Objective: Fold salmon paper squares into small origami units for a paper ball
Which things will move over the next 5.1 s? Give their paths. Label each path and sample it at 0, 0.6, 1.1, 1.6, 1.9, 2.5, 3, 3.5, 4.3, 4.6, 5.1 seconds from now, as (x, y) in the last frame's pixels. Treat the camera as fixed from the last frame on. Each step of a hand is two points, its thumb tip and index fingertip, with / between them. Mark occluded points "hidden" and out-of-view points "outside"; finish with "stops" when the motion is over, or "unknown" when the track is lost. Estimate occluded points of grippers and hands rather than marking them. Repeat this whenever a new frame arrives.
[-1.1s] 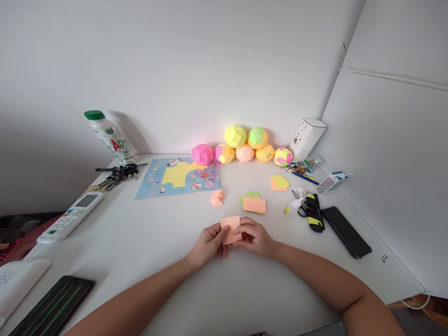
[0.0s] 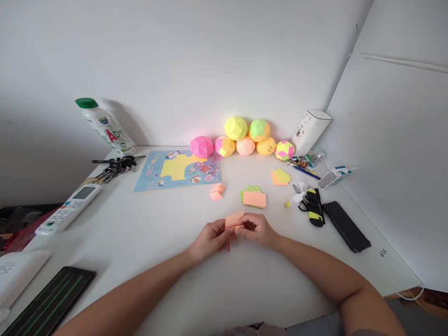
left hand: (235, 229)/(233, 237) (236, 228)/(234, 234) (235, 226)/(234, 231) (234, 225)/(234, 229) (234, 224)/(234, 230) (234, 224)/(233, 231) (235, 227)/(230, 236) (235, 228)/(229, 243) (234, 227)/(226, 233) (234, 226)/(229, 231) (231, 222)/(229, 229)
right hand: (238, 230)/(239, 230) (239, 227)/(240, 229) (239, 225)/(239, 213) (237, 224)/(242, 230) (236, 224)/(243, 230) (238, 223)/(244, 230) (237, 229)/(240, 232) (242, 230)/(245, 230) (240, 224)/(244, 229) (240, 224)/(244, 229) (237, 230)/(239, 231)

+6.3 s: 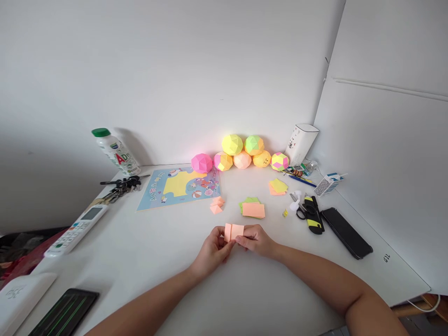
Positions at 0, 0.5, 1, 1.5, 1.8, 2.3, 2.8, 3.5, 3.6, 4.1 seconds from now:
left hand: (234, 238)/(230, 238) (229, 233)/(229, 240) (228, 230)/(231, 239) (229, 230)/(228, 242) (224, 228)/(227, 239) (226, 227)/(226, 241) (231, 233)/(235, 241) (235, 237)/(232, 243) stops
right hand: (238, 238)/(241, 250) (239, 235)/(244, 245) (238, 234)/(248, 246) (240, 239)/(237, 238) (244, 244)/(232, 236) (235, 251)/(231, 238) (237, 242)/(232, 243) (237, 238)/(240, 236) (237, 236)/(241, 229) (236, 233)/(237, 239)

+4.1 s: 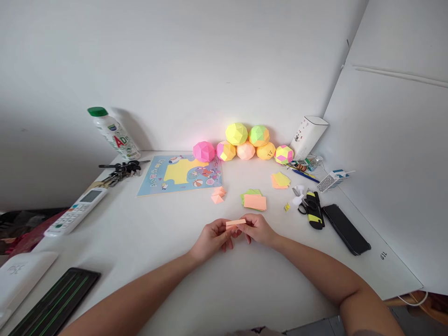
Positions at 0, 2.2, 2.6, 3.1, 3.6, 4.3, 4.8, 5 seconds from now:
left hand: (235, 227)/(235, 229) (201, 277)/(206, 260) (237, 227)/(232, 234) (238, 226)/(233, 235) (237, 225)/(230, 234) (236, 222)/(230, 230) (235, 223)/(234, 228) (234, 222)/(235, 226)

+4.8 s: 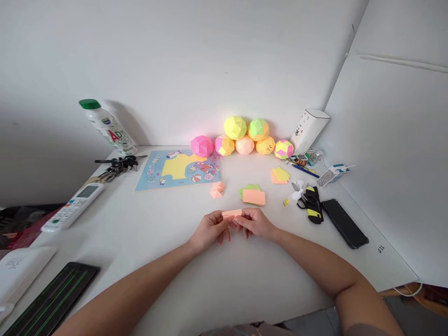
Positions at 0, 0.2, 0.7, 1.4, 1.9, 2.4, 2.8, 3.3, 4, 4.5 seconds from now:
left hand: (234, 217)/(233, 223) (233, 217)/(234, 221) (234, 217)/(233, 222) (233, 216)/(232, 227) (233, 217)/(233, 227) (235, 219)/(231, 228) (236, 221)/(230, 229) (237, 223)/(231, 229) (229, 223)/(222, 229) (230, 227)/(224, 231)

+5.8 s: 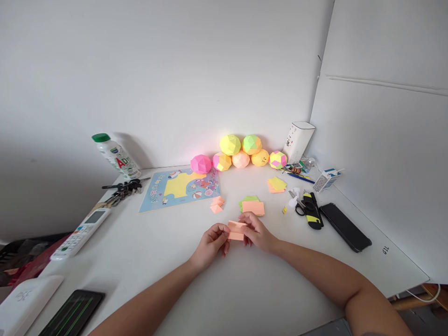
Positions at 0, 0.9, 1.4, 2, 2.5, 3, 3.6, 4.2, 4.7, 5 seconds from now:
salmon paper square: (237, 231) (236, 234) (236, 239) (235, 236) (236, 237) (236, 236) (237, 237) stops
left hand: (230, 231)/(228, 234) (233, 234)/(227, 239) (234, 241)/(238, 229) (231, 240)/(235, 227) (233, 240)/(238, 233) (233, 238)/(238, 240) (235, 239)/(230, 251) (235, 239)/(236, 247) (234, 235)/(240, 239) (232, 234)/(238, 239)
right hand: (241, 227)/(240, 221) (238, 233)/(243, 239) (237, 238)/(246, 242) (237, 237)/(243, 243) (238, 235)/(241, 240) (238, 234)/(239, 233) (239, 232)/(237, 232) (239, 232)/(236, 232) (240, 228)/(238, 233) (240, 229)/(240, 235)

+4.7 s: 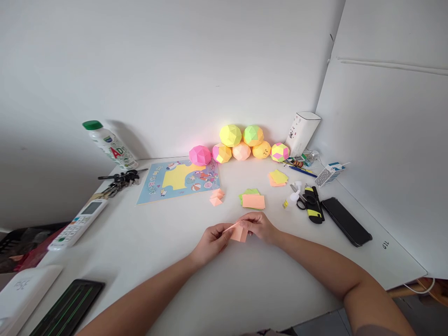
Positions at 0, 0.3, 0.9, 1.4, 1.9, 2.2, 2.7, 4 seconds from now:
left hand: (234, 229)/(240, 232) (233, 228)/(238, 232) (233, 229)/(236, 228) (233, 228)/(232, 224) (234, 228)/(231, 228) (234, 228)/(230, 230) (233, 227)/(227, 230) (224, 221)/(224, 226)

